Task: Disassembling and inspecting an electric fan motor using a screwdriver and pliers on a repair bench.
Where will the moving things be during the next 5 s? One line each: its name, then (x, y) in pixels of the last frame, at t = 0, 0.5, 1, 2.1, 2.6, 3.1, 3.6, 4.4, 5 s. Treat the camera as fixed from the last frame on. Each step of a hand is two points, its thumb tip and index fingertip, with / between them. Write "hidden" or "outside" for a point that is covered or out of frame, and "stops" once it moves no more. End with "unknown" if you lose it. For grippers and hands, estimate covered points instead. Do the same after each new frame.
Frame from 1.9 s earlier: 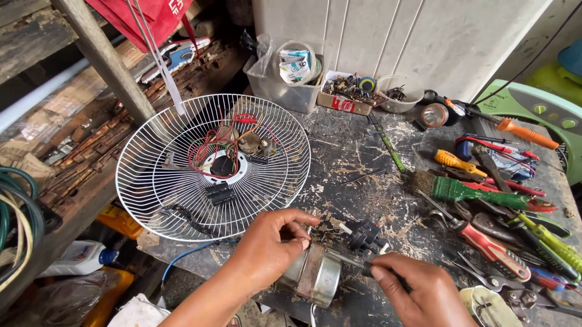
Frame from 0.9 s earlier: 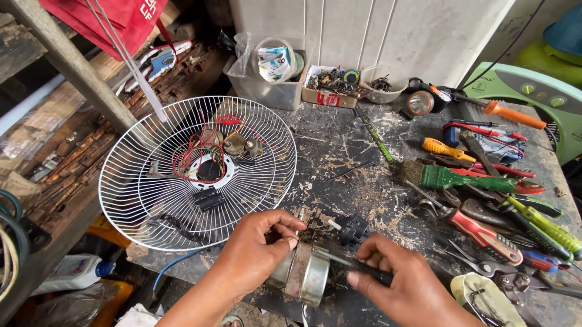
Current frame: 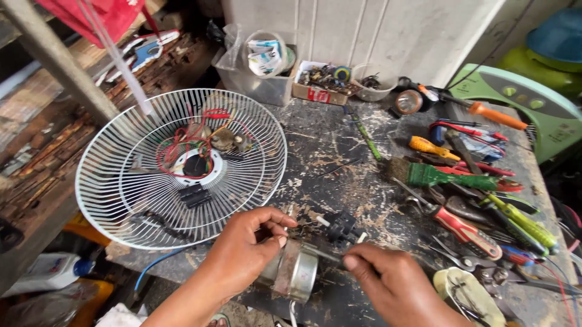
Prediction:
black-handled screwdriver: (343, 261) (341, 258) (337, 261) (350, 258) (340, 260) (342, 252) (343, 256) (344, 246) (326, 291)
left hand: (279, 240)/(296, 229) (277, 241)/(292, 226) (279, 242)/(292, 224) (280, 241)/(297, 224) (280, 242)/(292, 227) (274, 243)/(284, 231) (276, 238)/(294, 229) (281, 240)/(300, 226) (269, 305)/(283, 233)
right hand: (344, 267)/(343, 259) (342, 268)/(350, 253) (339, 272)/(343, 257) (355, 264)/(353, 259) (342, 268)/(345, 256) (344, 261)/(349, 248) (344, 262)/(342, 259) (341, 263)/(339, 241) (307, 309)/(316, 244)

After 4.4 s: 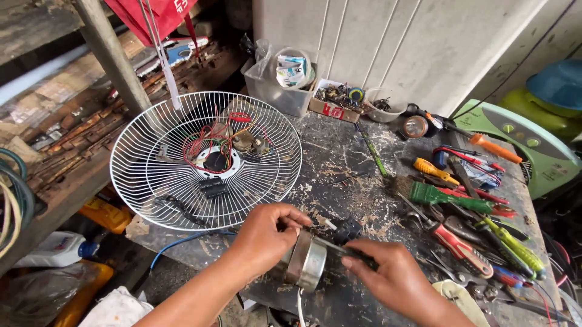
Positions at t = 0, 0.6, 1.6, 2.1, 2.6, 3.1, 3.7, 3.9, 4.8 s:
metal fan motor: (301, 259) (296, 263) (319, 275) (322, 309) (314, 289) (326, 264) (330, 265) stops
black-handled screwdriver: (347, 251) (328, 291) (356, 285) (364, 324) (392, 272) (385, 251) (377, 301) stops
left hand: (293, 237)/(311, 227) (276, 296)/(296, 231) (301, 290)/(317, 254) outside (293, 317)/(299, 294) (335, 317)/(314, 250) (312, 281)/(314, 277) stops
right hand: (344, 266)/(343, 247) (308, 306)/(323, 246) (368, 295)/(335, 285) outside/(365, 320) (369, 287)/(367, 267) (371, 268)/(371, 240) (381, 315)/(373, 287) stops

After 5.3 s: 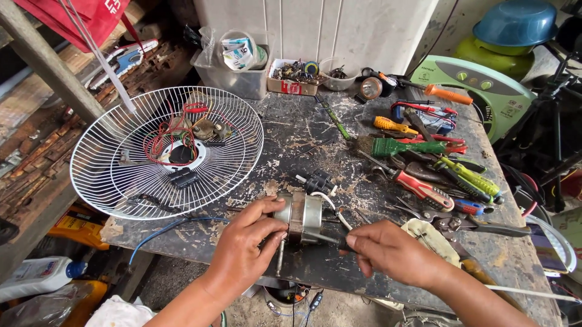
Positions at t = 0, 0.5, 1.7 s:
black-handled screwdriver: (342, 243) (346, 237) (366, 201)
left hand: (284, 236)/(288, 230) (286, 235)/(289, 230) (282, 200)/(287, 194)
right hand: (348, 240)/(356, 264) (346, 233)/(360, 246) (357, 212)/(357, 197)

